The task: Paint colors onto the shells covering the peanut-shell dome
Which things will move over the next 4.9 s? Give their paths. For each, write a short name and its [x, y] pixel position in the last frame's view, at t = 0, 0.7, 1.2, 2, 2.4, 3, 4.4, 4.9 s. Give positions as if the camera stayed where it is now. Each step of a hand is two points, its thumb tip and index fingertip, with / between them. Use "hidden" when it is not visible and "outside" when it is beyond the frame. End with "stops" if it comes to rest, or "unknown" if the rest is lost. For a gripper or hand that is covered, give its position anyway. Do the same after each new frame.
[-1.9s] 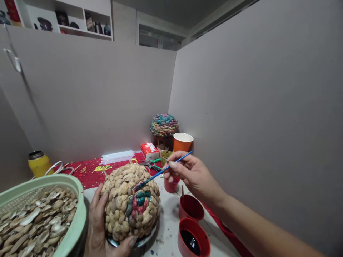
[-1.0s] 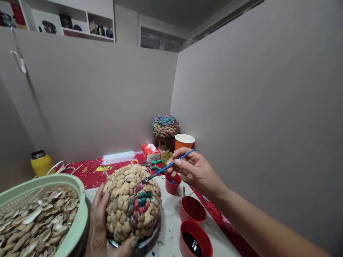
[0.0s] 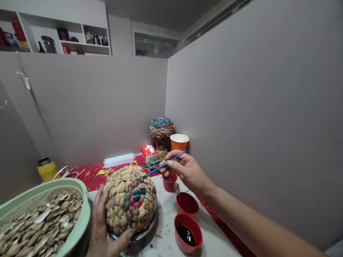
blue paintbrush: [160, 168] [208, 192] [206, 192] [203, 193] [204, 194] [170, 170] [159, 166] [157, 169]
right hand: [167, 161]/[168, 160] [206, 190]/[203, 191] unknown

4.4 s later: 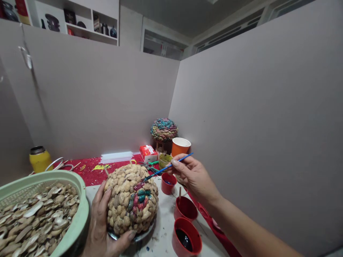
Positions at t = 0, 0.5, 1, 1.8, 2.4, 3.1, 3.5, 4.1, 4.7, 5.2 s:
blue paintbrush: [167, 168] [165, 171] [166, 170] [174, 166] [171, 169] [172, 165] [181, 169] [177, 167] [204, 179] [194, 192]
right hand: [173, 162]/[174, 163] [172, 162]/[173, 164] [175, 163]/[174, 163] [180, 162]/[176, 161] [179, 162]/[176, 162] [177, 159]/[176, 159] [188, 163]/[186, 164] [183, 161]/[181, 165] [217, 173]/[207, 175] [204, 190]/[194, 188]

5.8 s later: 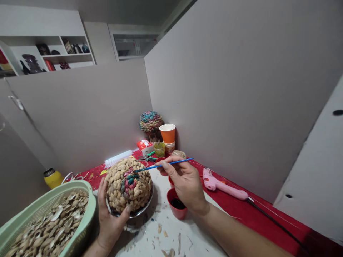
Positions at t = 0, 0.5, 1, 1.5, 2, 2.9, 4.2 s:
blue paintbrush: [163, 165] [163, 163] [162, 164] [162, 164] [165, 162] [167, 159] [151, 161]
peanut-shell dome: [129, 186] [129, 185] [129, 185] [129, 184] [129, 184] [129, 183] [124, 179]
left hand: [126, 201]/[104, 183] [126, 202]/[104, 182] [126, 200]/[105, 181] [126, 201]/[104, 181] [126, 201]/[104, 181] [126, 199]/[104, 179] [121, 194]/[102, 177]
right hand: [162, 162]/[163, 165] [163, 159]/[165, 162] [162, 161]/[163, 162] [162, 160]/[164, 164] [165, 157]/[167, 162] [165, 154]/[166, 159] [150, 159]/[151, 162]

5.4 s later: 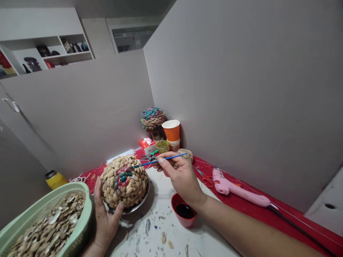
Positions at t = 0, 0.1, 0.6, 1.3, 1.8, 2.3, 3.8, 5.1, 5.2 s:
blue paintbrush: [159, 161] [158, 161] [156, 163] [161, 162] [160, 164] [169, 159] [180, 183] [186, 177] [187, 175]
right hand: [156, 157]/[156, 160] [156, 158]/[156, 161] [156, 159]/[156, 162] [157, 159]/[156, 164] [157, 162]/[154, 168] [167, 153]/[164, 162] [171, 175]/[183, 185] [177, 172]/[184, 176] [178, 167]/[185, 171]

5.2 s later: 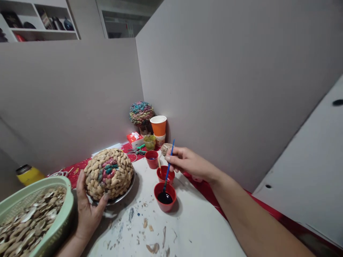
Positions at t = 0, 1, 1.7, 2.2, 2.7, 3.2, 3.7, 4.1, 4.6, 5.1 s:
blue paintbrush: [169, 166] [126, 145] [117, 147] [116, 146] [120, 145] [121, 146] [116, 145] [119, 145] stops
right hand: [162, 159]/[167, 162] [124, 136]/[131, 142] [114, 139]/[122, 144] [113, 138]/[121, 143] [119, 137]/[128, 141] [121, 136]/[129, 140] [112, 138]/[120, 143] [118, 138]/[125, 141] stops

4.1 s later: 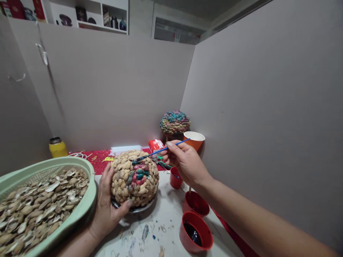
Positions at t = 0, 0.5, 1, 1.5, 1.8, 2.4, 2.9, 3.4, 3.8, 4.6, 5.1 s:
blue paintbrush: [161, 150] [162, 152] [161, 152] [162, 151] [163, 150] [166, 150] [223, 163] [223, 202] [207, 219] [180, 218] [179, 218]
right hand: [166, 143]/[167, 148] [165, 147]/[166, 149] [167, 146]/[168, 149] [166, 145]/[166, 148] [163, 146]/[164, 148] [167, 144]/[168, 147] [224, 158]/[216, 162] [216, 196]/[211, 198] [194, 213]/[200, 217] [171, 213]/[168, 217] [171, 216]/[167, 219]

